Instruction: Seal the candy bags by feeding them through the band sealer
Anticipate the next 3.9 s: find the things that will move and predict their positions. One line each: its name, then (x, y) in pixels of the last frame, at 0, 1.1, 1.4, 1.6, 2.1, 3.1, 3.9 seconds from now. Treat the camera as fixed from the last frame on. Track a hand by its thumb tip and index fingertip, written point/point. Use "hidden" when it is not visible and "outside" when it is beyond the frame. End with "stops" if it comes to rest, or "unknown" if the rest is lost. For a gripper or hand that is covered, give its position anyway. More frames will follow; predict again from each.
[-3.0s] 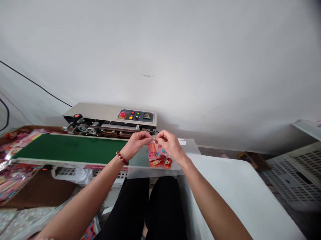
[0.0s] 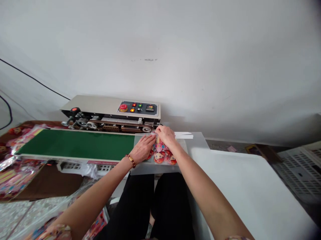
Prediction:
red cartoon candy bag: (151, 147) (70, 139) (70, 139) (70, 139) (70, 139) hidden hidden
red cartoon candy bag: (160, 151) (154, 150) (140, 147) (124, 139) (82, 141) (82, 141) hidden
red cartoon candy bag: hidden (164, 150) (163, 149) (157, 149) (146, 147) (65, 140) (65, 140)
red cartoon candy bag: hidden hidden hidden (166, 153) (165, 149) (116, 144) (116, 144)
red cartoon candy bag: hidden hidden hidden hidden (173, 155) (156, 147) (158, 151)
left hand: (151, 147)/(157, 140) (154, 146)/(159, 139) (138, 144)/(143, 137) (131, 142)/(136, 137) (143, 146)/(148, 137) (143, 145)/(148, 141) (158, 155)/(164, 145)
right hand: (158, 130)/(156, 132) (167, 142)/(163, 140) (169, 146)/(166, 142) (161, 146)/(158, 141) (169, 149)/(166, 142) (157, 145)/(155, 137) (162, 135)/(161, 139)

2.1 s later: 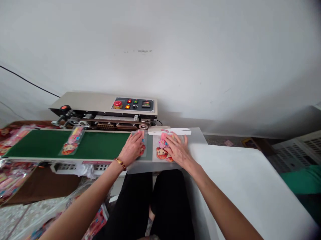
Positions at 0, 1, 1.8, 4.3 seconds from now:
red cartoon candy bag: (142, 145) (52, 141) (52, 141) hidden
red cartoon candy bag: (161, 147) (111, 143) (111, 143) hidden
red cartoon candy bag: (170, 152) (153, 145) (155, 148) hidden
left hand: (140, 144)/(144, 134) (139, 143)/(144, 138) (155, 153)/(161, 142) unknown
right hand: (166, 146)/(163, 139) (154, 142)/(151, 134) (159, 132)/(157, 136) unknown

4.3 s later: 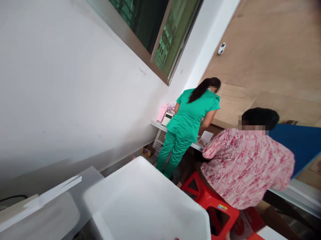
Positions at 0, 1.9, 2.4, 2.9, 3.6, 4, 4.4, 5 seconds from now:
stack of cartoon candy bags: hidden (140, 230) (87, 212) (51, 212) (35, 224) (34, 222) (45, 208) (48, 221)

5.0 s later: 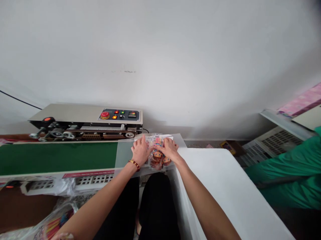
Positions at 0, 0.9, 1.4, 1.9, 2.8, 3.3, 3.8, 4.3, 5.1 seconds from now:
stack of cartoon candy bags: (156, 151) (155, 152) (153, 151) (158, 151) (165, 149) (162, 150) (166, 150) (162, 150) (162, 151)
blue-pink cartoon candy bag: hidden hidden hidden (136, 152) (125, 151) (79, 153) (79, 153) (79, 153) hidden
blue-pink cartoon candy bag: hidden hidden hidden (146, 152) (138, 152) (138, 150) (108, 147) (59, 151) (59, 151)
blue-pink cartoon candy bag: hidden hidden hidden hidden hidden hidden (142, 146) (137, 149) (136, 150)
left hand: (152, 146)/(144, 135) (150, 151)/(152, 143) (144, 154)/(149, 146) (139, 151)/(144, 145) (122, 152)/(128, 143) (138, 153)/(142, 145) (115, 150)/(120, 144) (139, 154)/(145, 145) (138, 157)/(144, 148)
right hand: (154, 146)/(161, 141) (157, 148)/(158, 139) (149, 151)/(148, 143) (155, 151)/(152, 143) (141, 152)/(141, 147) (150, 149)/(148, 147) (139, 151)/(137, 147) (152, 148)/(149, 148) (149, 139)/(144, 139)

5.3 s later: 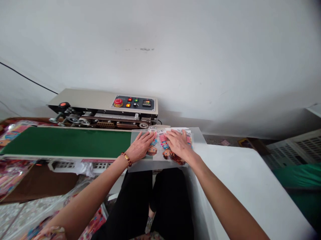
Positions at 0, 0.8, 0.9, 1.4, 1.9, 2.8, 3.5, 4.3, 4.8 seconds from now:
stack of cartoon candy bags: (177, 145) (180, 145) (179, 145) (183, 146) (180, 145) stops
blue-pink cartoon candy bag: (152, 143) (98, 140) (98, 140) (98, 140) (98, 140) hidden hidden hidden hidden
blue-pink cartoon candy bag: (166, 145) (156, 144) (152, 143) (112, 140) (112, 140) (112, 140) hidden hidden hidden
blue-pink cartoon candy bag: hidden hidden hidden (168, 147) (172, 147) (157, 143) (145, 141) (147, 140) (135, 141)
left hand: (149, 145)/(156, 136) (155, 146)/(158, 137) (151, 144)/(154, 136) (141, 144)/(146, 138) (161, 148)/(162, 136) (153, 145)/(152, 133) (150, 148)/(158, 141) (153, 145)/(156, 136) (133, 141)/(139, 133)
right hand: (169, 139)/(164, 137) (168, 139)/(164, 137) (174, 140)/(171, 135) (159, 140)/(155, 134) (169, 145)/(163, 138) (157, 141)/(154, 135) (163, 142)/(158, 139) (161, 133)/(155, 130) (159, 141)/(155, 135)

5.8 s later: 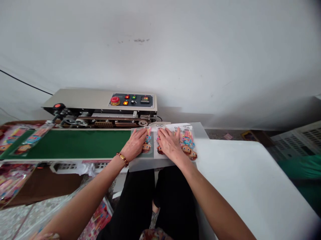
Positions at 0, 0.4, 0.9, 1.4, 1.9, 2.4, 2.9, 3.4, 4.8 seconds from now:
blue-pink cartoon candy bag: (146, 141) (115, 140) (115, 140) (115, 140) hidden hidden hidden hidden hidden
blue-pink cartoon candy bag: (160, 143) (156, 143) (134, 142) (24, 139) (24, 139) (24, 139) hidden hidden hidden
blue-pink cartoon candy bag: hidden hidden hidden (158, 146) (158, 144) (150, 141) (119, 138) stops
blue-pink cartoon candy bag: hidden hidden hidden (170, 144) (166, 147) (157, 143) (152, 143) (155, 144) (104, 139)
blue-pink cartoon candy bag: hidden hidden hidden hidden hidden hidden (169, 146) (171, 146) (154, 140)
left hand: (142, 140)/(150, 132) (149, 142)/(155, 133) (129, 140)/(134, 131) (158, 143)/(165, 136) (161, 150)/(164, 138) (151, 143)/(155, 134) (142, 142)/(147, 134) (153, 145)/(159, 135) (136, 142)/(141, 134)
right hand: (160, 138)/(156, 131) (156, 135)/(152, 130) (160, 140)/(158, 133) (176, 136)/(172, 135) (169, 130)/(166, 129) (165, 137)/(162, 133) (161, 138)/(155, 132) (160, 127)/(157, 131) (159, 138)/(152, 132)

